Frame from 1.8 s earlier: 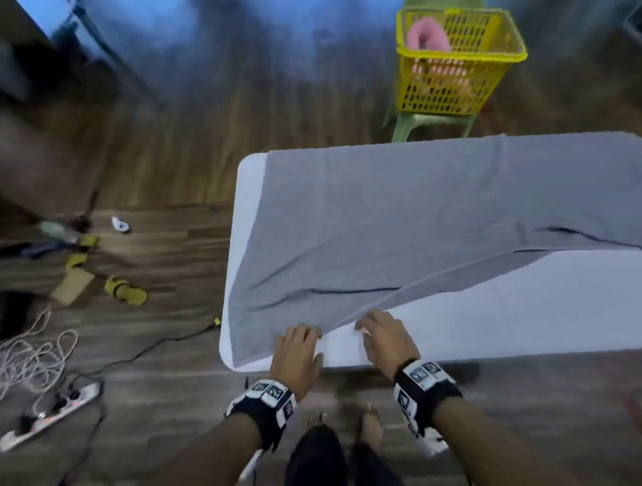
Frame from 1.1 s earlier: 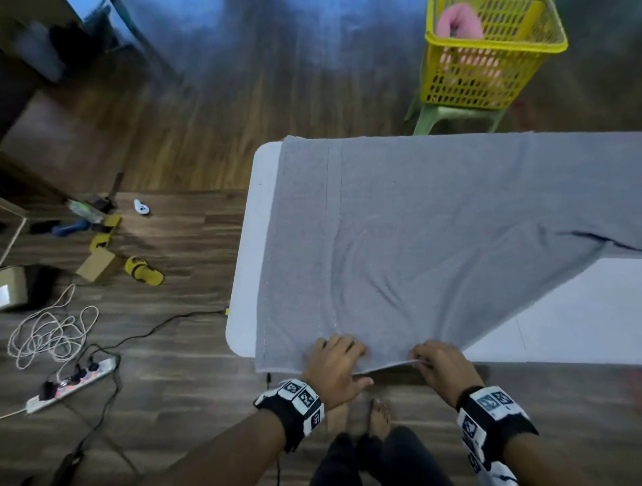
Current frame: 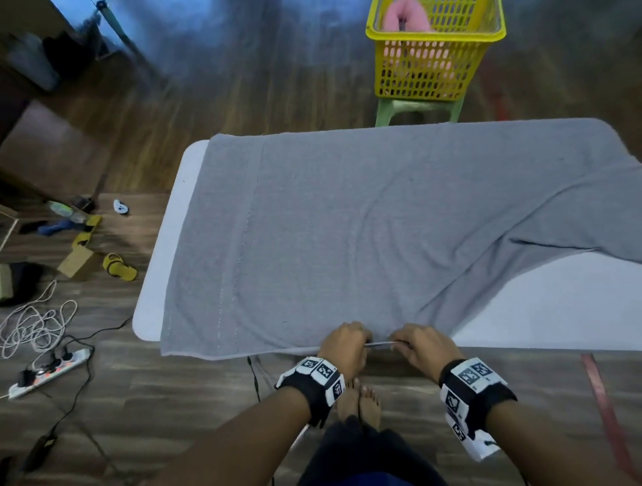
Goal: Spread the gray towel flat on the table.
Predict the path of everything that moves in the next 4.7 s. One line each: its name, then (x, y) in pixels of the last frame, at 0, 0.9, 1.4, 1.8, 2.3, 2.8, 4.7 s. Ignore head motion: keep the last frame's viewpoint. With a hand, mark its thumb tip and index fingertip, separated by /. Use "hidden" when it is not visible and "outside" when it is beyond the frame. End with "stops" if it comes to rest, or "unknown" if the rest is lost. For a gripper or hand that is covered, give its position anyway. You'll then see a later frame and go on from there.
gray towel: (401, 228) (439, 230) (442, 228) (460, 230) (490, 237) (482, 230) (432, 215)
left hand: (363, 347)/(369, 339) (484, 361)/(482, 344) (544, 352)/(540, 341) (543, 352)/(539, 350) (543, 394)/(564, 378) (573, 354)/(557, 341) unknown
right hand: (395, 343)/(392, 340) (513, 355)/(503, 353) (575, 346)/(564, 342) outside outside outside unknown

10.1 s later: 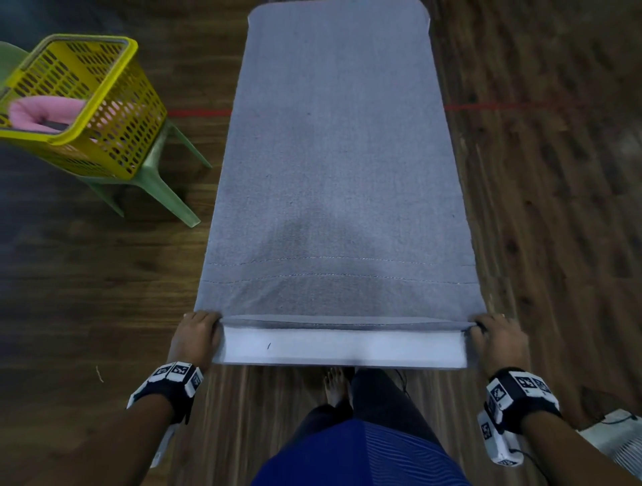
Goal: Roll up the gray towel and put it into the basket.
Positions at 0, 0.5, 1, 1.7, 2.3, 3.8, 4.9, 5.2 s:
gray towel: (339, 140) (336, 140) (334, 133) (334, 122) (336, 120) (338, 162) (337, 166) (334, 176)
left hand: (216, 330)/(216, 325) (221, 341)/(224, 319) (213, 319)/(216, 302) (219, 309)/(225, 292) (224, 303)/(228, 284) (229, 346)/(235, 331) (226, 328)/(229, 306) (230, 342)/(234, 329)
right hand: (479, 330)/(475, 328) (471, 344)/(467, 324) (473, 312)/(470, 302) (464, 307)/(461, 297) (459, 282)/(456, 278) (463, 336)/(455, 323) (464, 318)/(457, 304) (458, 339)/(454, 319)

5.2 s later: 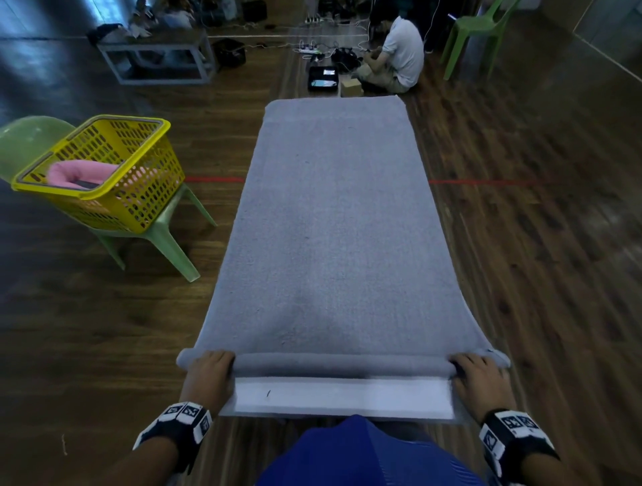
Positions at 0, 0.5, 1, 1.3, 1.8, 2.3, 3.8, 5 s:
left hand: (229, 389)/(234, 375) (232, 396)/(236, 379) (224, 404)/(229, 379) (231, 361)/(233, 351) (229, 373)/(235, 352) (233, 366)/(235, 350) (247, 336)/(246, 322) (249, 337)/(249, 328)
right hand: (458, 390)/(452, 368) (453, 393)/(450, 374) (448, 393)/(443, 371) (445, 354)/(444, 345) (442, 365)/(443, 345) (437, 355)/(438, 339) (431, 329)/(432, 313) (430, 329)/(425, 317)

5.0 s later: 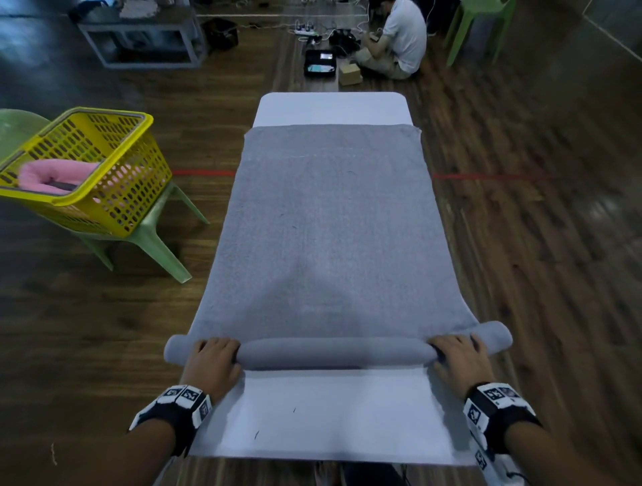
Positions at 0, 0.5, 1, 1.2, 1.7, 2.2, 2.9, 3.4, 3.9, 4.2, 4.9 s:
gray towel: (334, 248) (336, 253) (337, 256) (336, 258) (334, 270) (334, 279) (337, 280) (339, 292) (340, 303) (342, 310) (341, 300)
left hand: (235, 373)/(236, 361) (236, 359)/(237, 351) (238, 338)/(239, 331) (238, 370)/(238, 350) (234, 367)/(237, 354) (239, 350)/(238, 343) (236, 365)/(240, 343) (241, 350)/(244, 335) (244, 335)/(244, 320) (242, 350)/(240, 336) (250, 343)/(249, 317)
right hand: (433, 361)/(428, 345) (434, 351)/(425, 337) (433, 331)/(427, 318) (425, 360)/(424, 337) (431, 360)/(423, 339) (433, 349)/(427, 331) (431, 356)/(428, 330) (435, 347)/(431, 326) (436, 331)/(429, 313) (434, 348)/(428, 326) (430, 332)/(430, 305)

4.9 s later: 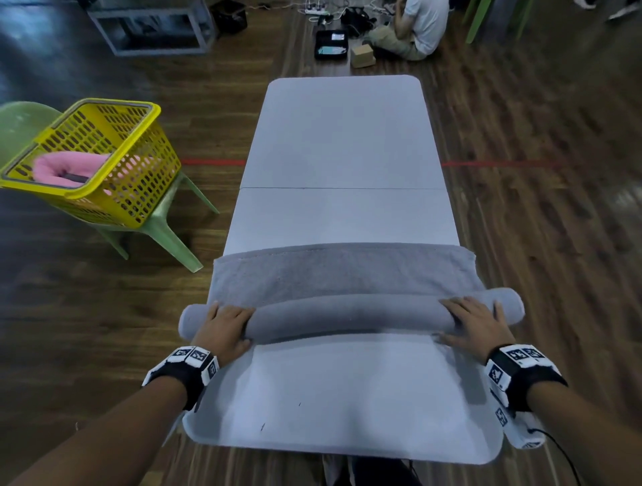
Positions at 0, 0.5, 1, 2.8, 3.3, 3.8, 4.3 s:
gray towel: (348, 298) (353, 299) (355, 256) (133, 189) (110, 112) (92, 98) (107, 114)
left hand: (255, 340)/(255, 313) (256, 315)/(257, 301) (278, 298)/(270, 293) unknown
right hand: (439, 332)/(440, 303) (443, 311)/(437, 289) (422, 294)/(432, 281) (119, 199)/(151, 187) (97, 116)/(121, 110) (82, 99)/(97, 93) (100, 116)/(115, 109)

